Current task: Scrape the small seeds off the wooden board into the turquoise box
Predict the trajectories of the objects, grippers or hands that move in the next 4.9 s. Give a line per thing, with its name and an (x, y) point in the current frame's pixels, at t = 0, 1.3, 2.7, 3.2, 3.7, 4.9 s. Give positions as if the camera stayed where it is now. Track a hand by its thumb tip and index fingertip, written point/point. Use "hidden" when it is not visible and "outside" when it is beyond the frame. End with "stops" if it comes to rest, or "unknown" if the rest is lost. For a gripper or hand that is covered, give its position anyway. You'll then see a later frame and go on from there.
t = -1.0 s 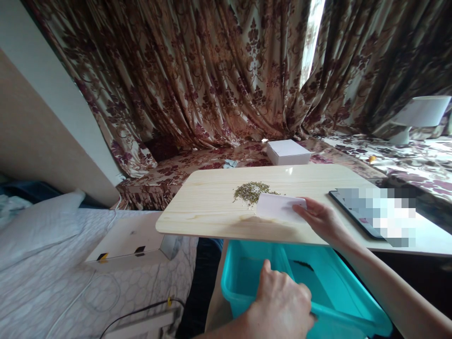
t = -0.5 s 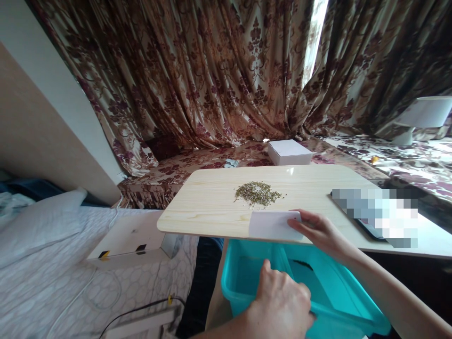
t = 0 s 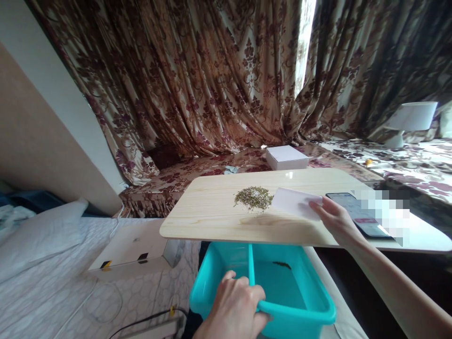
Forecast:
turquoise divided plastic box: (261, 284) (251, 281) stops
white translucent plastic lid: (297, 203) (290, 202) (287, 205) stops
left hand: (268, 314)/(264, 305) (258, 308)/(253, 298) (258, 307)/(254, 300) (259, 308)/(255, 302) (258, 308)/(255, 303) (256, 306)/(254, 301)
right hand: (309, 201)/(306, 200) (301, 201)/(302, 199) (297, 203)/(297, 198) (306, 199)/(305, 192) (309, 202)/(310, 198) (300, 210)/(300, 204)

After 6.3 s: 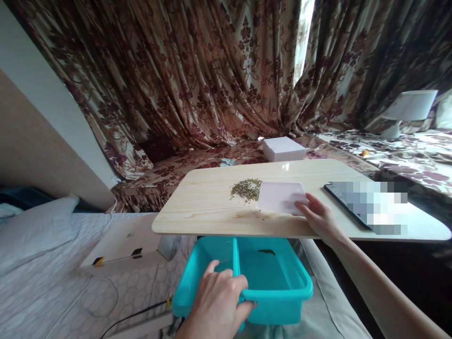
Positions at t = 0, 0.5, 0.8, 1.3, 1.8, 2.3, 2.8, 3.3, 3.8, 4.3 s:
turquoise divided plastic box: (244, 280) (244, 279) (243, 280) (243, 279) (243, 279) (280, 283) (288, 283) stops
white translucent plastic lid: (282, 199) (282, 200) (281, 207) (277, 205) (277, 221) (296, 196) (287, 196) (288, 200) (286, 203) (286, 207)
left hand: (249, 300)/(247, 297) (250, 302)/(247, 295) (250, 302)/(247, 294) (250, 301)/(247, 295) (251, 298)/(246, 299) (289, 310)/(280, 301) (300, 305)/(288, 299) stops
right hand: (294, 201)/(294, 200) (296, 203)/(295, 201) (295, 210)/(294, 208) (289, 208)/(289, 205) (293, 223)/(289, 217) (310, 200)/(309, 198) (300, 202)/(300, 200) (300, 206)/(302, 204) (299, 209)/(300, 206) (299, 212)/(299, 209)

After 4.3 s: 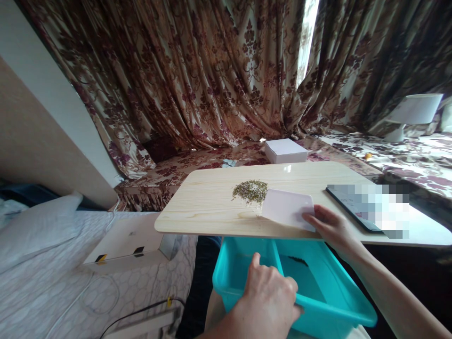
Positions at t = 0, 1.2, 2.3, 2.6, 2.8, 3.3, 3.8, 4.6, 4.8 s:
turquoise divided plastic box: (289, 283) (284, 282) (245, 279) (244, 279) (243, 279) (253, 280) (298, 281) stops
white translucent plastic lid: (288, 209) (274, 216) (282, 196) (282, 200) (282, 203) (294, 197) (286, 198) (278, 206) (282, 205)
left hand: (302, 306)/(290, 299) (294, 307)/(283, 298) (253, 298)/(249, 297) (252, 299)/(249, 297) (252, 298)/(247, 297) (263, 302)/(255, 299) (310, 306)/(298, 299) stops
right hand: (301, 214)/(301, 211) (290, 220)/(289, 217) (295, 198)/(295, 197) (295, 201)/(294, 200) (296, 204)/(295, 203) (308, 203)/(307, 199) (298, 200)/(300, 199) (294, 207)/(294, 205) (297, 207)/(297, 205)

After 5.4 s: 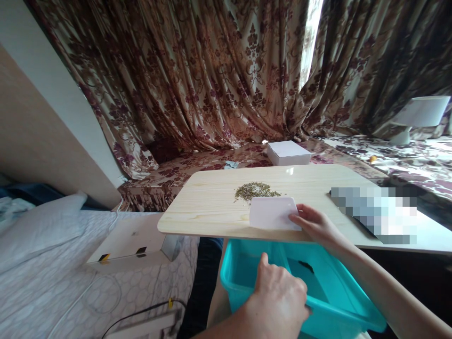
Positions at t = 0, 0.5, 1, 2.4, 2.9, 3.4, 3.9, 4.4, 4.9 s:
turquoise divided plastic box: (297, 284) (297, 283) (295, 283) (273, 284) (243, 281) (242, 281) (245, 282) stops
white translucent plastic lid: (274, 213) (286, 199) (278, 202) (294, 197) (291, 194) (293, 196) (290, 197) (293, 198) (297, 204)
left hand: (309, 309)/(297, 301) (311, 309)/(299, 304) (307, 307)/(297, 302) (283, 310)/(272, 300) (251, 298)/(246, 298) (251, 297)/(245, 297) (254, 298)/(248, 298) stops
right hand: (289, 214)/(289, 213) (298, 200)/(302, 199) (291, 203)/(294, 202) (308, 200)/(310, 198) (304, 195)/(305, 193) (306, 198)/(307, 196) (303, 199)/(305, 197) (306, 200)/(307, 198) (313, 206)/(312, 204)

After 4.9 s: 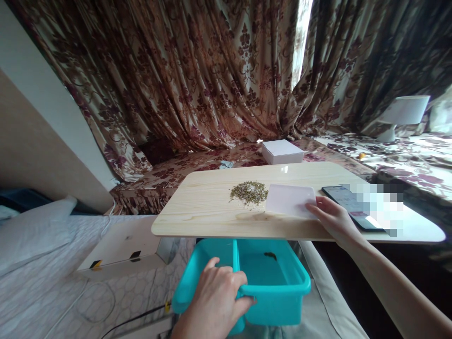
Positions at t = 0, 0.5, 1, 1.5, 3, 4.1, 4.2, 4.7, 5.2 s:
turquoise divided plastic box: (243, 281) (244, 280) (241, 281) (233, 279) (269, 282) (295, 281) (295, 281) (294, 281) (278, 282)
white translucent plastic lid: (291, 202) (284, 205) (278, 220) (271, 197) (286, 197) (278, 208) (274, 212) (269, 210) (283, 198)
left hand: (252, 297)/(244, 299) (252, 299)/(244, 298) (251, 298)/(243, 296) (242, 295)/(236, 294) (279, 305)/(267, 298) (310, 301)/(296, 295) (310, 303)/(295, 295) (307, 301)/(294, 295) (293, 307)/(278, 296)
right hand: (306, 204)/(305, 201) (299, 207)/(300, 207) (296, 217)/(291, 216) (282, 198)/(285, 198) (298, 200)/(300, 200) (292, 211)/(294, 210) (289, 215)/(290, 213) (283, 213)/(285, 212) (299, 200)/(298, 197)

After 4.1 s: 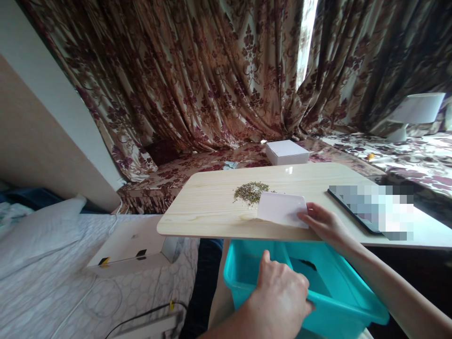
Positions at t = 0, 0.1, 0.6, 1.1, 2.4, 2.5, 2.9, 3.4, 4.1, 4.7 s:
turquoise divided plastic box: (300, 283) (300, 284) (299, 284) (283, 284) (247, 282) stops
white translucent plastic lid: (282, 209) (278, 213) (273, 211) (288, 200) (285, 197) (285, 197) (284, 197) (281, 197) (287, 200) (282, 200)
left hand: (315, 304)/(301, 298) (315, 306)/(300, 298) (313, 304)/(299, 298) (298, 310)/(282, 298) (256, 301)/(249, 296) (257, 300)/(249, 296) (256, 299)/(248, 297) (257, 301)/(249, 298) (255, 297)/(249, 298) (254, 296)/(248, 299)
right hand: (297, 213)/(299, 211) (293, 217)/(295, 215) (288, 215)/(290, 213) (304, 201)/(303, 199) (297, 198)/(300, 196) (296, 199)/(300, 198) (296, 198)/(298, 197) (294, 197)/(295, 196) (300, 202)/(301, 199) (294, 201)/(296, 200)

